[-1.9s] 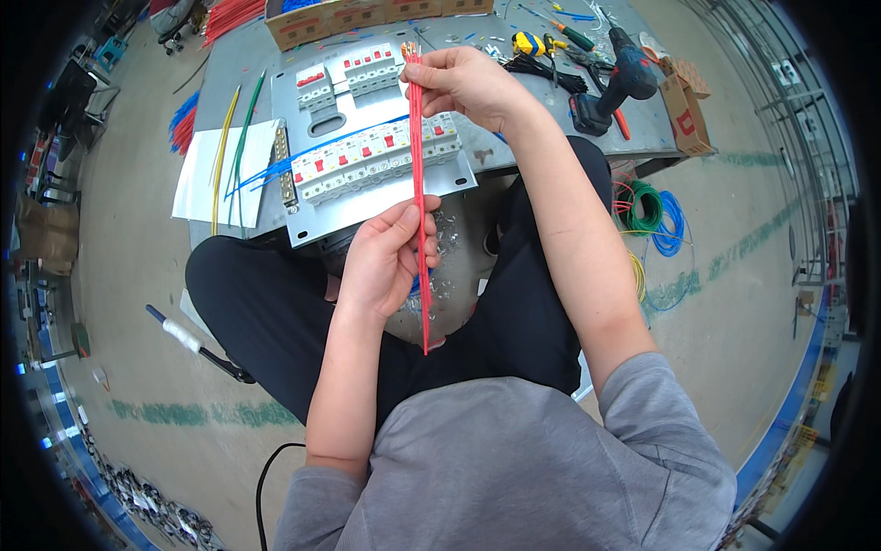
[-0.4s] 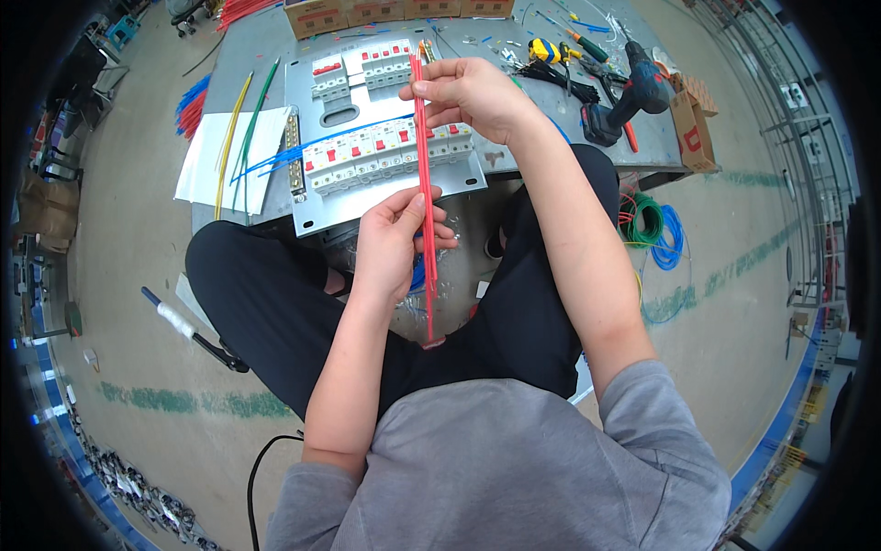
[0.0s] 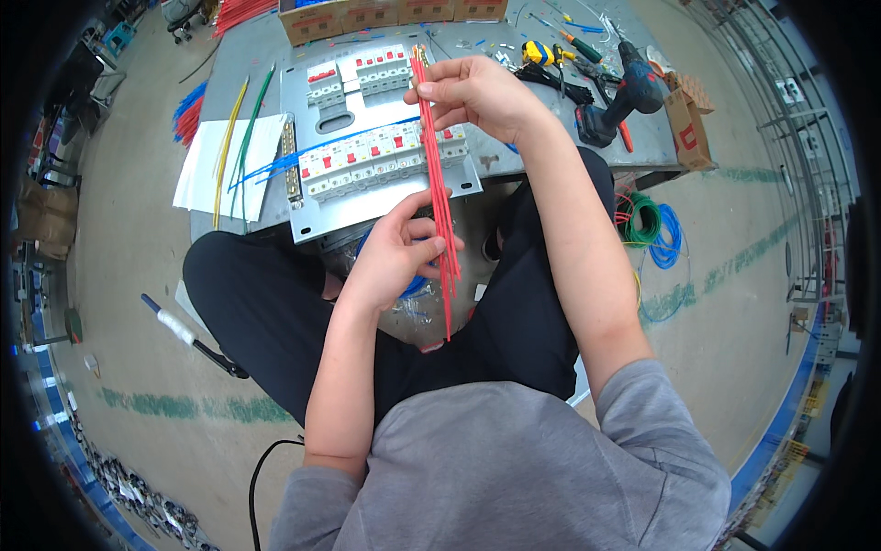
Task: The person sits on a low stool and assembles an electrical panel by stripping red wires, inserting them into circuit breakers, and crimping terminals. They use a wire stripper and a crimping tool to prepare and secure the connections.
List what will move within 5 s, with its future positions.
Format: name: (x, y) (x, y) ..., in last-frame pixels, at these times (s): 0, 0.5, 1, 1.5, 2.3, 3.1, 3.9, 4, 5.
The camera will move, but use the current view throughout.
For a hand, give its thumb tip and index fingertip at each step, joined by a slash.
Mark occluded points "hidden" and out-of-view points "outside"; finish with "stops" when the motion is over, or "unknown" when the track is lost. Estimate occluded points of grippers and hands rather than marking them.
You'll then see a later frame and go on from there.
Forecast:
red wire bundle: (438, 190) (409, 187) (398, 189) (393, 184) (404, 186) (381, 215) (385, 220) (384, 220) (372, 238)
left hand: (443, 243)/(445, 199) (406, 197)/(427, 193) (388, 194)/(413, 190) (388, 193)/(410, 192) (395, 194)/(417, 187) (359, 174)/(379, 208) (374, 182)/(396, 209) (374, 182)/(396, 209) (358, 192)/(389, 216)
right hand: (418, 89)/(409, 88) (391, 113)/(383, 109) (387, 115)/(383, 107) (383, 101)/(384, 96) (394, 102)/(385, 110) (355, 147)/(348, 154) (360, 132)/(357, 142) (361, 134)/(358, 144) (365, 183)/(335, 148)

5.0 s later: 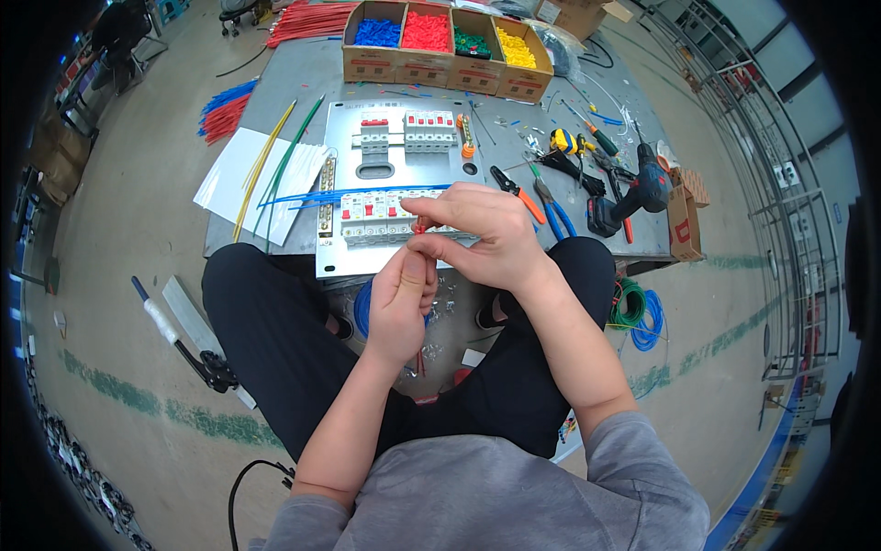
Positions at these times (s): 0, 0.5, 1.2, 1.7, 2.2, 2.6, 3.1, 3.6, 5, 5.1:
red wire bundle: (418, 293) (417, 294) (419, 298) (418, 297) (421, 302) (421, 304) (423, 298) (424, 294) (478, 272) (480, 277)
left hand: (413, 249)/(432, 276) (412, 249)/(424, 284) (412, 249)/(432, 286) (412, 248)/(427, 282) (413, 249)/(426, 284) (414, 256)/(427, 292) (413, 254)/(429, 290) (417, 257)/(431, 292) (472, 297)/(483, 293) (474, 315)/(484, 302)
right hand: (422, 242)/(408, 206) (415, 231)/(406, 230) (417, 226)/(413, 229) (415, 226)/(412, 226) (412, 232)/(404, 231) (418, 240)/(404, 229) (442, 232)/(408, 216) (430, 234)/(407, 231) (494, 147)/(478, 160) (493, 148)/(477, 160)

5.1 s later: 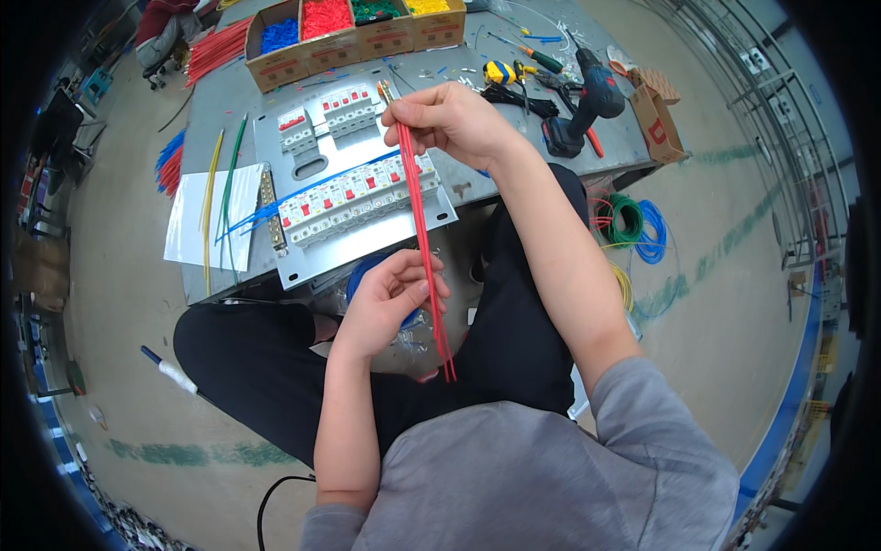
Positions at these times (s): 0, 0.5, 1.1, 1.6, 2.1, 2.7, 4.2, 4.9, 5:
red wire bundle: (424, 242) (413, 250) (395, 253) (380, 266) (363, 282) (364, 244) hidden (384, 263) (385, 254)
left hand: (432, 283)/(441, 267) (421, 310)/(429, 281) (396, 289)/(408, 276) (372, 279)/(397, 272) (350, 250)/(374, 235) (353, 258)/(397, 269) (399, 275)/(435, 274) (368, 263)/(394, 293) (369, 257)/(394, 288)
right hand: (391, 107)/(384, 125) (388, 112)/(376, 127) (373, 123)/(366, 135) (346, 157)/(343, 170) (331, 210)/(328, 215) (358, 262)/(344, 250) (404, 274)/(397, 280) (448, 93)/(446, 88) (459, 80)/(457, 77)

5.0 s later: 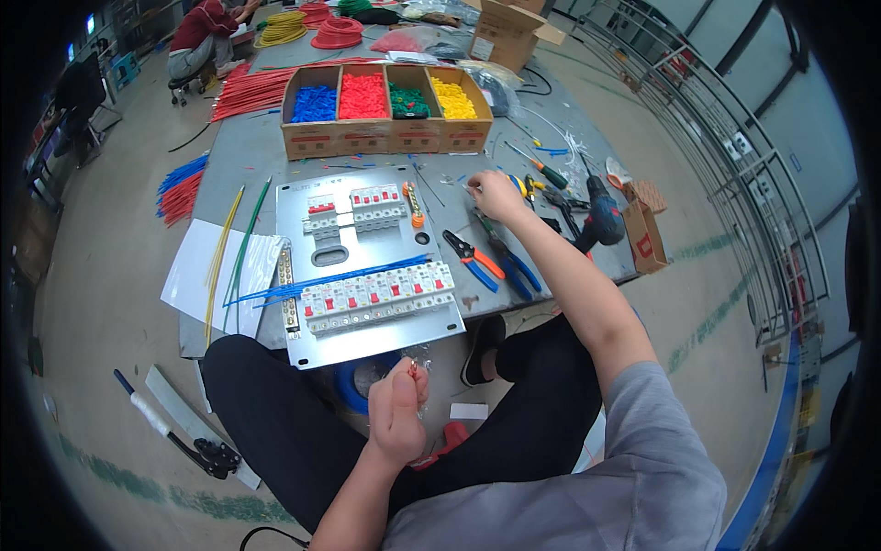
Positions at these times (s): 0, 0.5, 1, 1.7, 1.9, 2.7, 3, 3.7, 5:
red wire bundle: (414, 368) (394, 358) (403, 384) (407, 385) (413, 389) (424, 391) (428, 392) (421, 419) (353, 376)
small metal terminal lug: hidden hidden (425, 315) (407, 378) (414, 382) (418, 371) (420, 385) (525, 387) (359, 358)
blue-handled pliers: (509, 260) (509, 260) (509, 260) (509, 260) (509, 260) (509, 260) (509, 260) (509, 260) (528, 262)
left hand: (403, 371)/(417, 397) (382, 364)/(399, 391) (390, 390)/(402, 412) (400, 392)/(420, 385) (408, 394)/(424, 391) (416, 386)/(426, 408) (444, 400)/(432, 407) (504, 388)/(482, 405) (377, 376)/(350, 403)
right hand: (473, 191)/(471, 187) (467, 194)/(463, 193) (423, 308)/(422, 292) (416, 384)/(421, 367) (421, 386)/(428, 369) (421, 378)/(426, 361) (424, 388)/(432, 374) (544, 393)/(539, 392) (533, 274)/(539, 265)

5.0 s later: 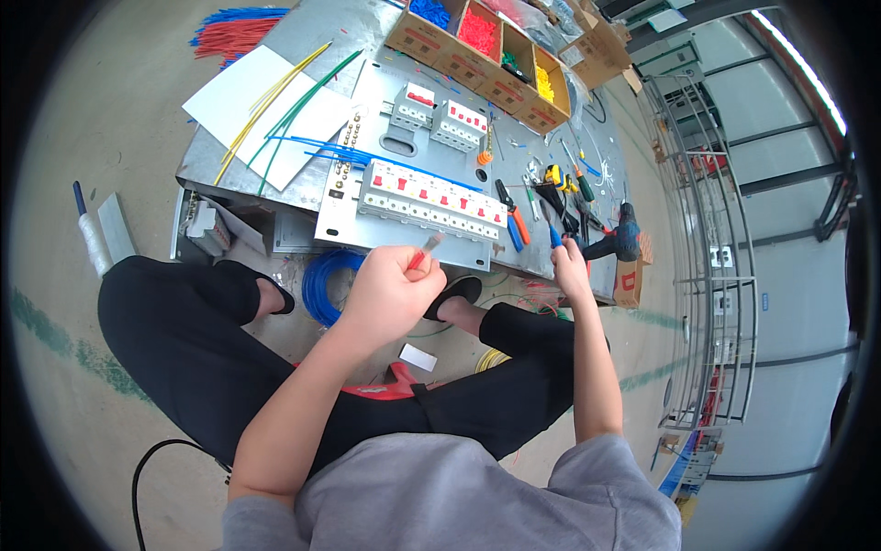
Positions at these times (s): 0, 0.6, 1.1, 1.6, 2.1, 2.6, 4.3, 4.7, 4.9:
red wire bundle: (416, 260) (448, 288) (450, 293) (361, 288) (356, 280) (366, 240) (285, 99) stops
blue wire bundle: (379, 160) (379, 160) (379, 160) (379, 160) (379, 160) (379, 160) (393, 166) stops
small metal terminal lug: (432, 244) (473, 278) (475, 283) (389, 230) (336, 179) (354, 130) hidden hidden hidden
blue-handled pliers: (556, 238) (539, 275) (548, 286) (535, 226) stops
left hand: (438, 270)/(402, 288) (458, 294)/(429, 308) (458, 301)/(434, 311) (406, 252)/(380, 279) (380, 200)/(350, 224) (370, 216)/(399, 226) (346, 169)/(357, 157) (344, 166)/(356, 158) (349, 158)/(354, 152)
right hand: (554, 251)/(558, 246) (556, 280)/(555, 252) (534, 300)/(535, 275) (532, 247)/(545, 241) (450, 283)/(455, 261) (389, 303)/(381, 307) (534, 162)/(525, 163) (502, 174)/(494, 169) (464, 187)/(457, 181)

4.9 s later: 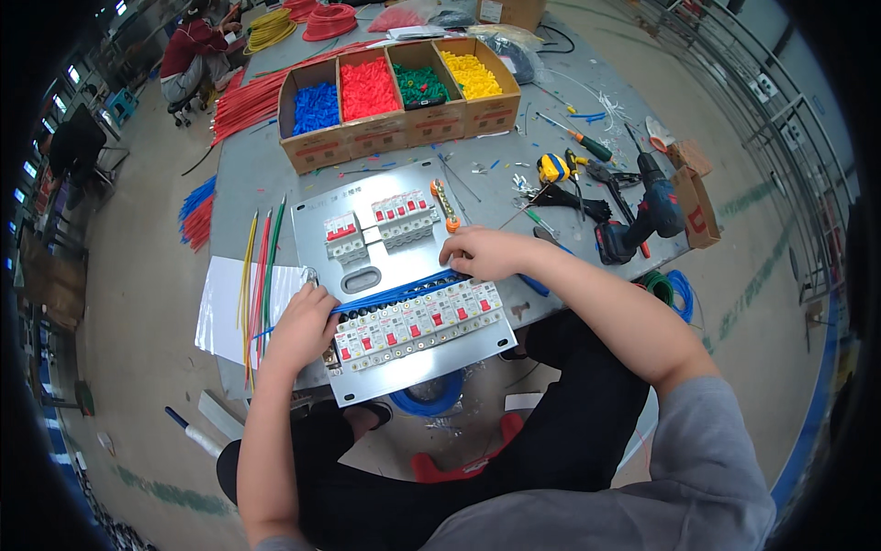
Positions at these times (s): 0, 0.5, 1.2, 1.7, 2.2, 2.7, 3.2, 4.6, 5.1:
red wire bundle: (262, 285) (262, 285) (262, 285) (262, 285) (262, 285) (262, 285) (262, 285) (278, 294) (291, 303)
blue wire bundle: (372, 300) (346, 284) (343, 285) (337, 300) (219, 329) (194, 393) (225, 355) (180, 504) outside
yellow wire bundle: (246, 292) (246, 292) (246, 292) (246, 292) (246, 292) (246, 292) (246, 292) (246, 292) (269, 300)
green wire bundle: (273, 264) (273, 264) (273, 264) (273, 264) (273, 264) (273, 264) (273, 264) (293, 275) (300, 283)
left hand: (333, 319)/(334, 309) (320, 302)/(317, 301) (347, 294)/(328, 297) (370, 285)/(353, 292) (217, 311)/(215, 315) (131, 333)/(140, 366) (186, 296)/(188, 326) (149, 487)/(156, 494) outside
right hand: (456, 269)/(448, 263) (434, 277)/(435, 256) (412, 284)/(447, 266) (394, 308)/(429, 287) (415, 306)/(431, 272) (420, 307)/(440, 288) (421, 330)/(415, 311) (264, 293)/(310, 270) (280, 282)/(301, 285)

